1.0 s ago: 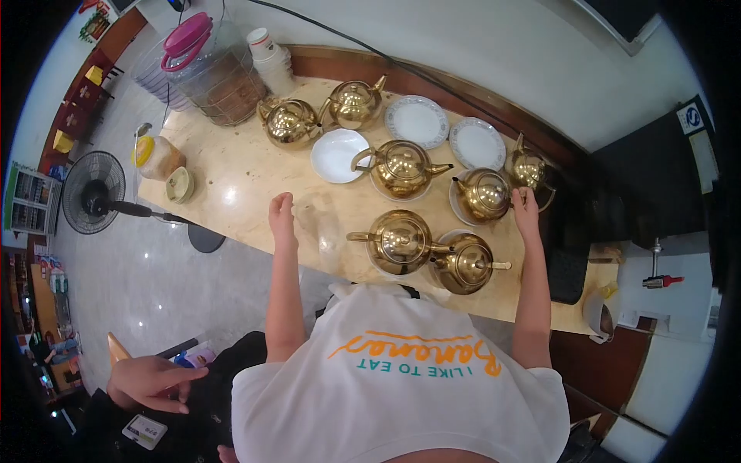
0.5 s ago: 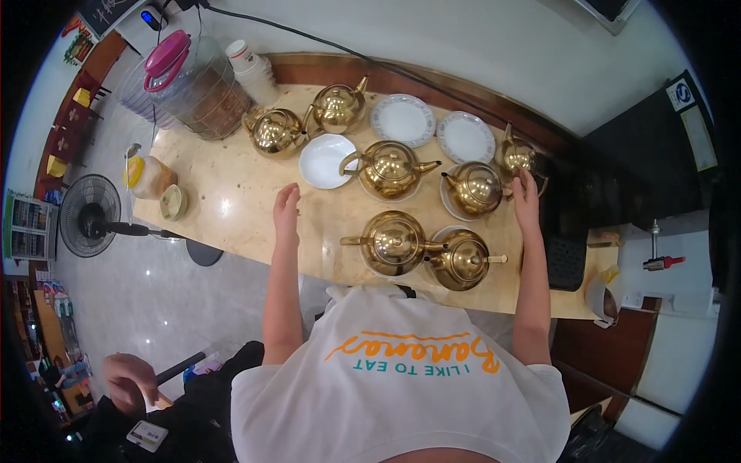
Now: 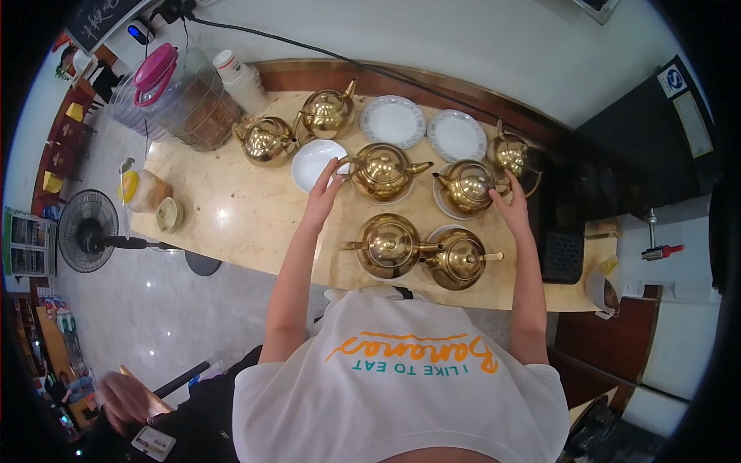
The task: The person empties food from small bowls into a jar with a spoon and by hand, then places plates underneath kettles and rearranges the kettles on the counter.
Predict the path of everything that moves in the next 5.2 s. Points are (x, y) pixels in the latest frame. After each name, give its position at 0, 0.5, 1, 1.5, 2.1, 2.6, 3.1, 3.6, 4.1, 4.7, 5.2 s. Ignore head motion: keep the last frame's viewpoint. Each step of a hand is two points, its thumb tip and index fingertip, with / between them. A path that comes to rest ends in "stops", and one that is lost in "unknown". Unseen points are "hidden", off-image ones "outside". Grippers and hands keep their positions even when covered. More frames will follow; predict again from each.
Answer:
gold kettle: (508, 153) (508, 153) (508, 153) (508, 153) (508, 153) (508, 153) (508, 153) (508, 153) (512, 157) (475, 133) (466, 129)
left hand: (341, 177)/(335, 159) (345, 174)/(337, 154) (334, 170)/(326, 163) (349, 195)/(339, 183) (353, 221)/(355, 229) (363, 261)/(358, 277) (360, 263)/(366, 273) (281, 163)/(258, 150) (271, 146)/(251, 138) (311, 129)/(294, 109) (320, 120)/(312, 119)
right hand: (492, 192)/(506, 170) (491, 190)/(507, 169) (512, 190)/(510, 185) (502, 205)/(502, 203) (517, 228)/(496, 228) (503, 266)/(488, 264) (502, 277)/(490, 273) (535, 200)/(545, 194) (533, 177)/(539, 173) (504, 146)/(509, 143) (515, 162)/(521, 154)

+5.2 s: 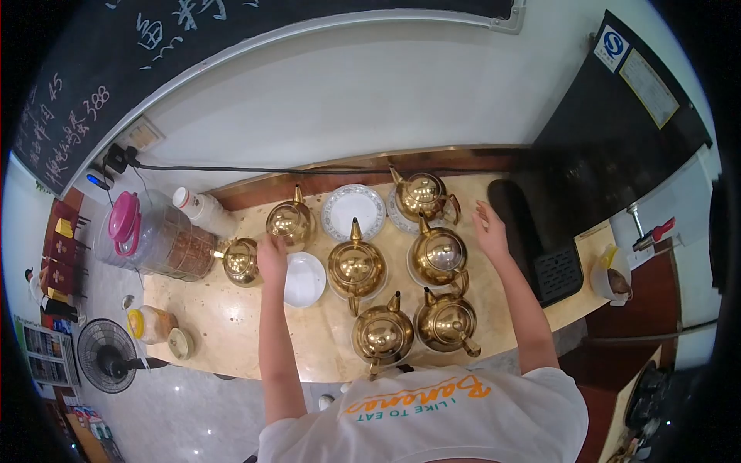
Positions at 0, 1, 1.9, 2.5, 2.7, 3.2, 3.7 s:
gold kettle: (289, 223) (338, 210) (347, 208) stops
left hand: (282, 239)/(275, 239) (315, 216)/(307, 210) (248, 275)/(227, 267) (260, 263)/(243, 262) (273, 254)/(267, 249) (239, 263)/(221, 255) (242, 277)/(248, 282)
right hand: (474, 216)/(479, 203) (517, 273)/(521, 264) (507, 310)/(519, 297) (494, 317)/(510, 300) unknown

